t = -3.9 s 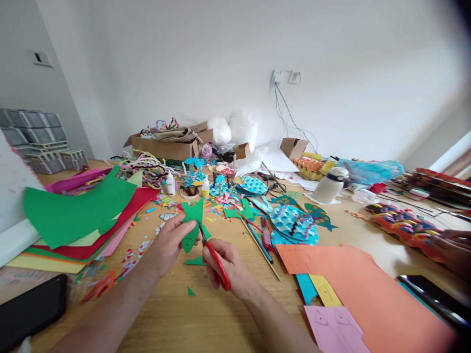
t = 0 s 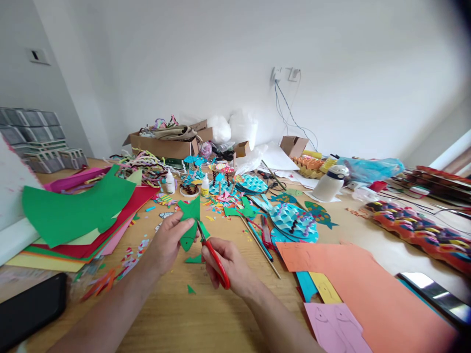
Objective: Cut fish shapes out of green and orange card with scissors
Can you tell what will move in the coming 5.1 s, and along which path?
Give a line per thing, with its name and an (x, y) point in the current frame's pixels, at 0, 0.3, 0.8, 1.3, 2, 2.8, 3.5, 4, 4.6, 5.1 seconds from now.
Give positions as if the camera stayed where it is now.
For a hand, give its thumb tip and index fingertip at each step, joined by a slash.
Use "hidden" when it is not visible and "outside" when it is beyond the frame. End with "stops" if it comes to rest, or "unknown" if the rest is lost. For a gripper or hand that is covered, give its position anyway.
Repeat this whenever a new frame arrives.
left hand: (197, 220)/(192, 227) (198, 222)/(194, 228) (198, 221)/(194, 226) (197, 220)/(196, 224) (198, 220)/(196, 225) (197, 218)/(198, 222) (197, 219)/(198, 223) (197, 220)/(197, 223) (198, 219)/(199, 223) (195, 216)/(198, 218)

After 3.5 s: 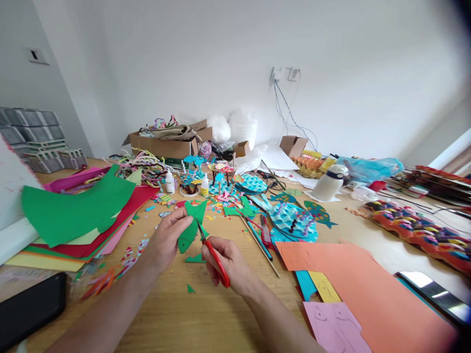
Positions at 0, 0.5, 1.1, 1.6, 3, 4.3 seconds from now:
red-handled scissors: (212, 253) (212, 253) (212, 253) (211, 253) (218, 263) (216, 261)
green card fish: (191, 227) (190, 227) (191, 227) (191, 228) (204, 228) (209, 226)

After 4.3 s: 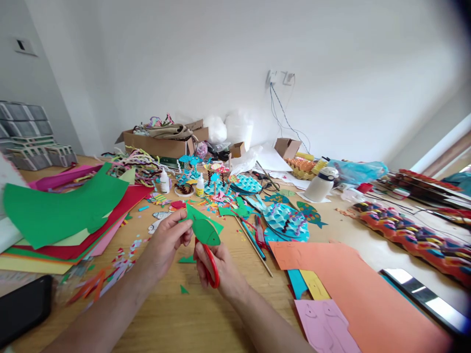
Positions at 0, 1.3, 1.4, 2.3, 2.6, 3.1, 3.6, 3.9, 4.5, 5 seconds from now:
red-handled scissors: (210, 261) (210, 262) (210, 261) (209, 263) (210, 264) (211, 264) (212, 269) (211, 268) (211, 272) (212, 273)
green card fish: (203, 227) (204, 227) (204, 227) (203, 231) (204, 232) (203, 232) (202, 236) (202, 237) (202, 240) (202, 242)
right hand: (195, 240)/(195, 264) (196, 243)/(196, 261) (196, 242)/(196, 262) (193, 243)/(197, 262) (192, 244)/(198, 261) (192, 243)/(200, 262) (193, 250)/(200, 262) (191, 250)/(198, 262) (191, 249)/(197, 261) (195, 243)/(194, 257)

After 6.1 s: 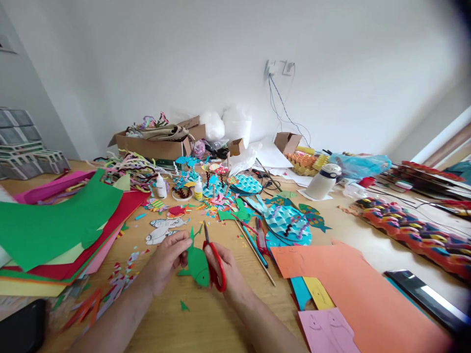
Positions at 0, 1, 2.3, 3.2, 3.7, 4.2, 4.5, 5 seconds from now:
red-handled scissors: (215, 259) (229, 237) (220, 251) (208, 271) (209, 268) (211, 270) (213, 272) (217, 275)
green card fish: (197, 262) (198, 261) (165, 225) (173, 230) (175, 232) (176, 234) stops
right hand: (205, 244)/(203, 265) (213, 238)/(221, 236) (211, 237)/(208, 255) (197, 250)/(199, 276) (199, 246)/(197, 271) (202, 248)/(201, 273) (205, 250)/(202, 276) (205, 252)/(207, 282)

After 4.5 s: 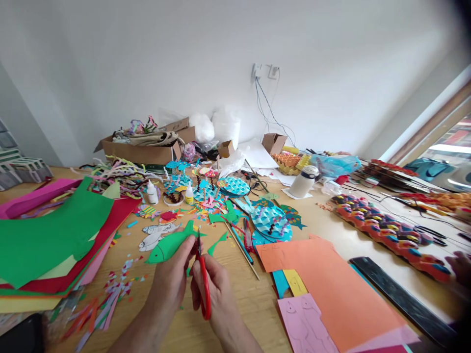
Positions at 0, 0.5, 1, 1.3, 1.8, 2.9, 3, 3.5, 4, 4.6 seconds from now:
red-handled scissors: (203, 275) (206, 277) (207, 279) (208, 280) (209, 280) (208, 285) (208, 285) (207, 287) stops
green card fish: (170, 244) (172, 243) (173, 238) (175, 235) stops
left hand: (198, 237)/(194, 236) (196, 239)/(194, 240) (198, 238)/(195, 242) (198, 238)/(195, 240) (198, 239)/(196, 241) (197, 240)/(197, 245) (197, 241)/(197, 247) (196, 243)/(198, 249) (196, 244)/(199, 248) (193, 244)/(193, 249)
right hand: (195, 257)/(194, 279) (195, 258)/(198, 284) (196, 262)/(201, 285) (198, 262)/(201, 286) (198, 264)/(202, 287) (196, 270)/(203, 292) (197, 269)/(202, 292) (196, 272)/(204, 296) (196, 274)/(204, 298) (193, 277)/(201, 300)

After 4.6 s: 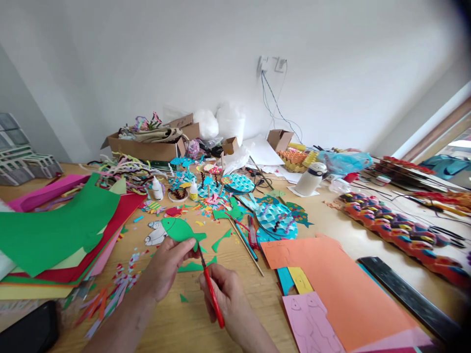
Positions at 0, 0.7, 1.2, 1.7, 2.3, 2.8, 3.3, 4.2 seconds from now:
red-handled scissors: (209, 282) (210, 283) (217, 277) (218, 279) (216, 281) (217, 281) (217, 284) (217, 286)
green card fish: (182, 230) (183, 231) (192, 240) (197, 257) (194, 262) (197, 263) (196, 265) (195, 270)
left hand: (198, 239)/(198, 244) (194, 229)/(193, 230) (198, 238)/(194, 230) (199, 239)/(198, 244) (202, 240)/(195, 250) (206, 240)/(200, 250) (205, 240)/(198, 253) (207, 245)/(200, 257)
right hand: (198, 271)/(206, 294) (200, 273)/(211, 293) (207, 265)/(206, 286) (210, 264)/(203, 289) (208, 265)/(201, 288) (209, 267)/(202, 289) (207, 268)/(206, 294) (208, 270)/(208, 293)

